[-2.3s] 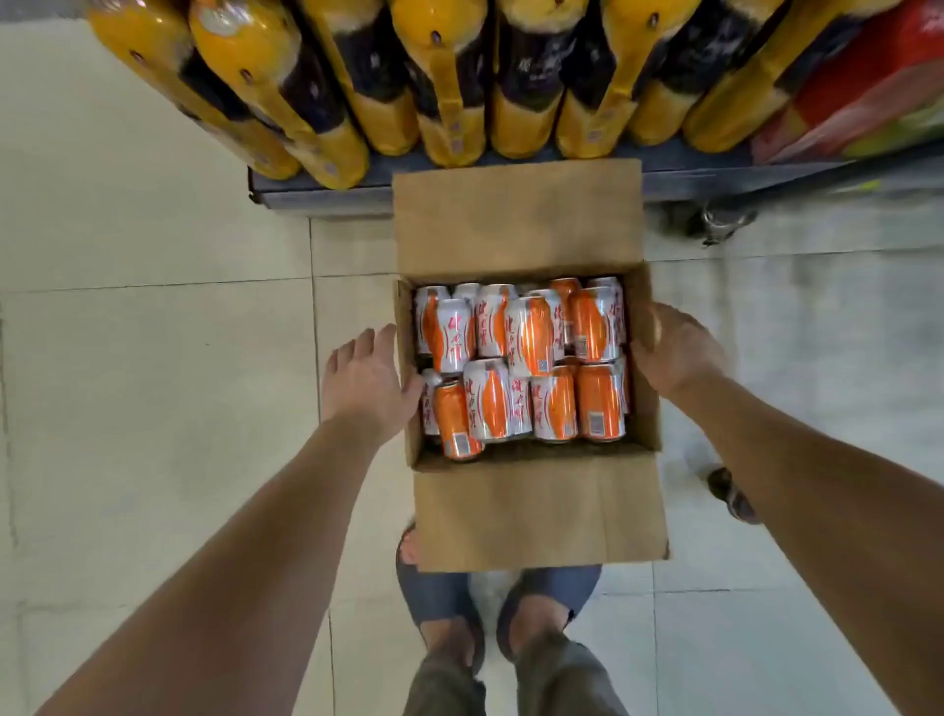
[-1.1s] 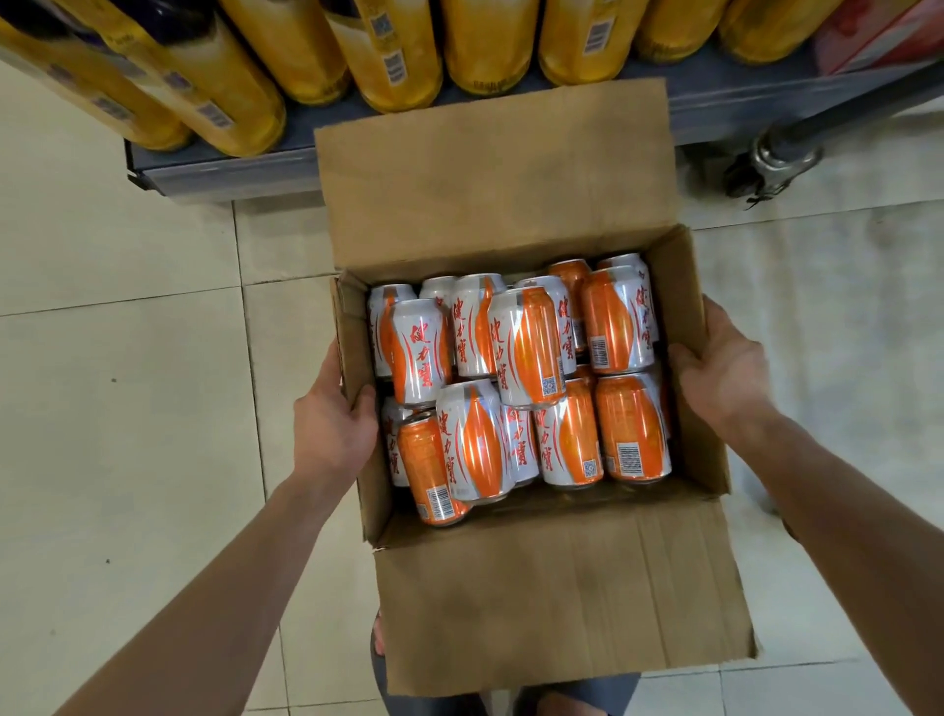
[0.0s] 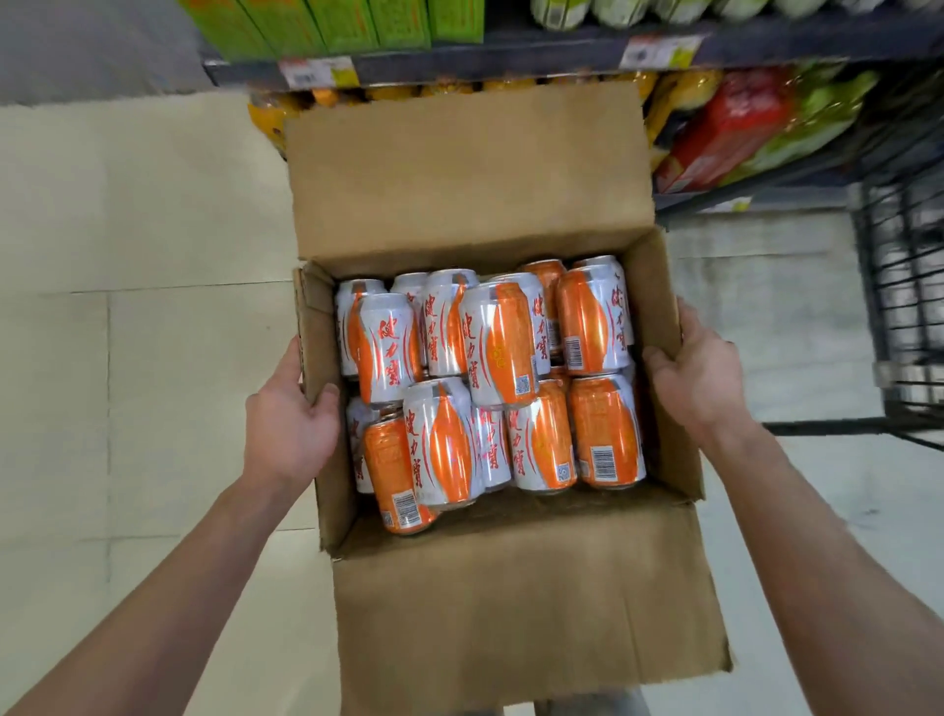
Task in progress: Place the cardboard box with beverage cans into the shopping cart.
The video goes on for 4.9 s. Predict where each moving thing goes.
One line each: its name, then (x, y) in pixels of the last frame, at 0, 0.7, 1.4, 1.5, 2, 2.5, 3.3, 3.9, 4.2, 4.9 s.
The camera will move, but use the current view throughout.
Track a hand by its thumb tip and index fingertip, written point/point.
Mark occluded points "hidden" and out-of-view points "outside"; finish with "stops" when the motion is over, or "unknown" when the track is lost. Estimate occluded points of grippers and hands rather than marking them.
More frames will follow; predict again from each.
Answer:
open cardboard box of cans: (497, 390) outside outside outside hidden hidden hidden hidden hidden outside
left hand: (331, 384)/(314, 333) outside outside unknown
right hand: (652, 347)/(669, 296) outside outside outside unknown

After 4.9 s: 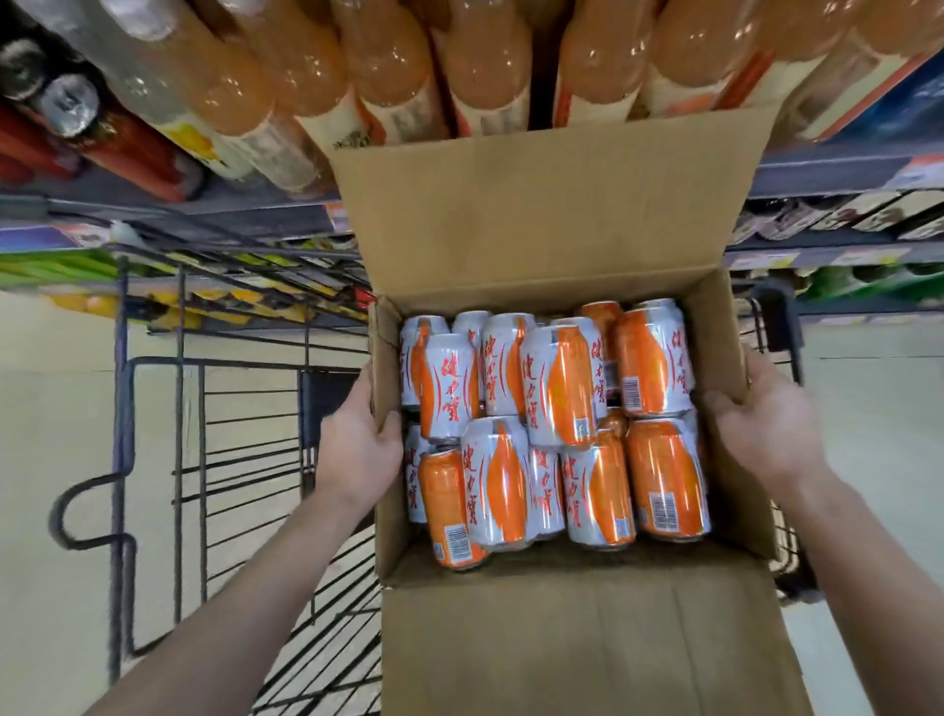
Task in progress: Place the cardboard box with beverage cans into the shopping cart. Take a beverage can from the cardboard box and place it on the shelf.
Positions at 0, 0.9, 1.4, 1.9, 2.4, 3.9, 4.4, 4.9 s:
orange and silver beverage can: (559, 385) (559, 385) (559, 385) (543, 396) (559, 391) hidden hidden hidden
orange and silver beverage can: (499, 481) (499, 481) (499, 481) (526, 465) (513, 439) hidden hidden hidden
left hand: (394, 411)/(385, 362) (447, 421)/(436, 400) (516, 447)/(484, 438) (544, 457)/(481, 445) (534, 445)/(491, 424) unknown
right hand: (714, 394)/(717, 352) (668, 405)/(681, 374) (580, 393)/(593, 373) (512, 401)/(576, 376) (541, 393)/(577, 368) unknown

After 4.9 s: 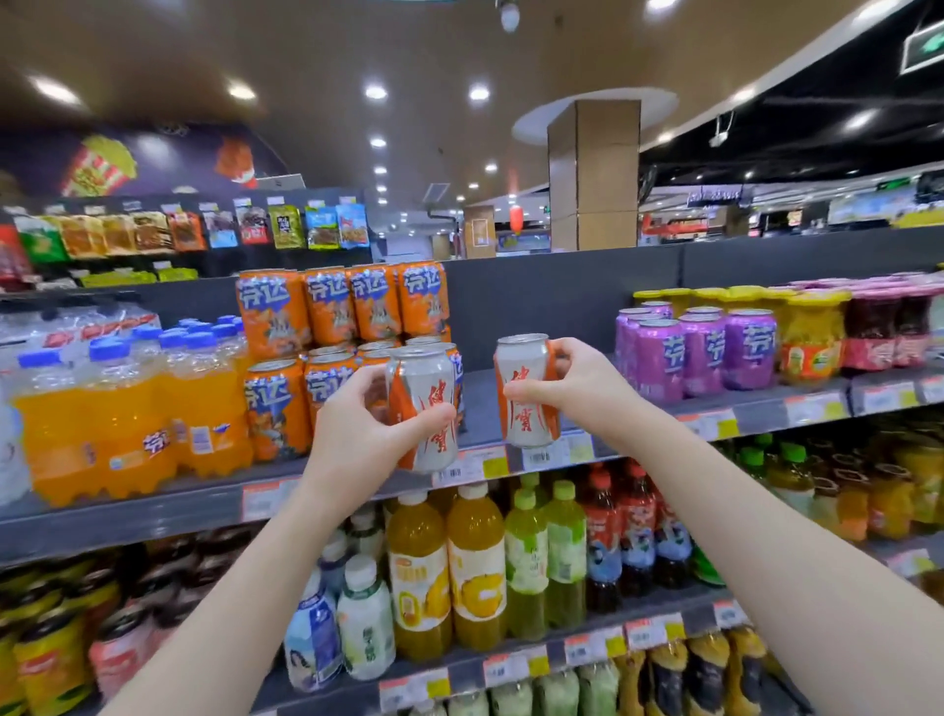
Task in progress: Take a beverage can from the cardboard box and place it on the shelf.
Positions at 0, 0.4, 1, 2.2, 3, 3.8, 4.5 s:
orange and silver beverage can: (528, 390) (510, 366) (494, 356) (478, 336) stops
orange and silver beverage can: (423, 409) (472, 382) (481, 357) (474, 351) (547, 333) (518, 348) (506, 343)
left hand: (448, 413)/(419, 376) (494, 384)/(465, 352) (500, 355)/(474, 322) (498, 352)/(475, 317) (558, 332)/(516, 283) (511, 336)/(490, 300) (501, 331)/(489, 294)
right hand: (507, 392)/(529, 359) (496, 371)/(511, 348) (487, 359)/(495, 344) (481, 334)/(505, 326) (543, 329)/(537, 323) (511, 346)/(520, 332) (501, 341)/(508, 320)

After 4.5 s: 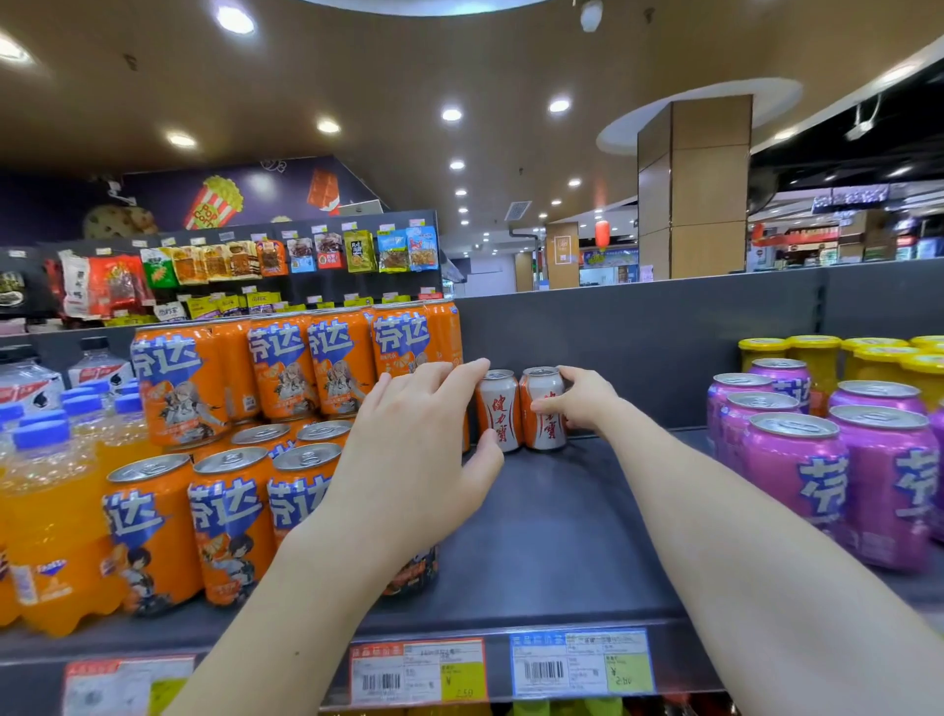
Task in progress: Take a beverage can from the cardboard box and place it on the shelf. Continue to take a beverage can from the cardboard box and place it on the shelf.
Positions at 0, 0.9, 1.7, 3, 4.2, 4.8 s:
left hand: (490, 432)/(483, 363) (420, 510)/(404, 427) unknown
right hand: (532, 409)/(547, 377) (529, 463)/(517, 428) unknown

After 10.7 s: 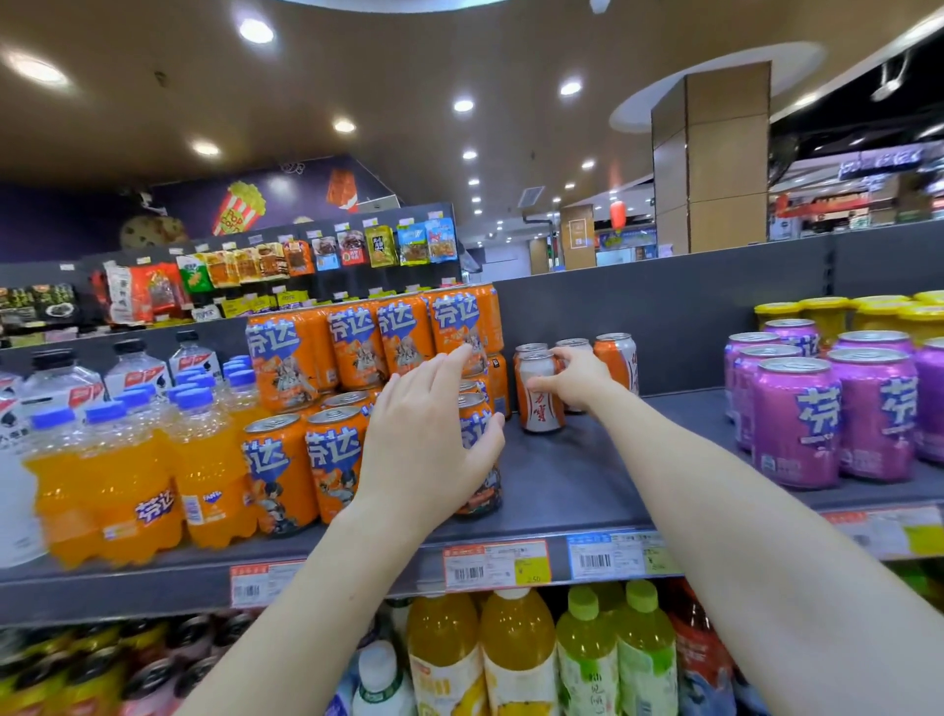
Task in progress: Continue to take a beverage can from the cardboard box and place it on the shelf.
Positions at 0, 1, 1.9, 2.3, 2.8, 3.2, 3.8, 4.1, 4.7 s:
left hand: (497, 415)/(466, 346) (537, 489)/(511, 416) outside outside outside outside outside outside outside
right hand: (524, 381)/(553, 348) (583, 450)/(577, 400) outside outside outside outside outside outside outside

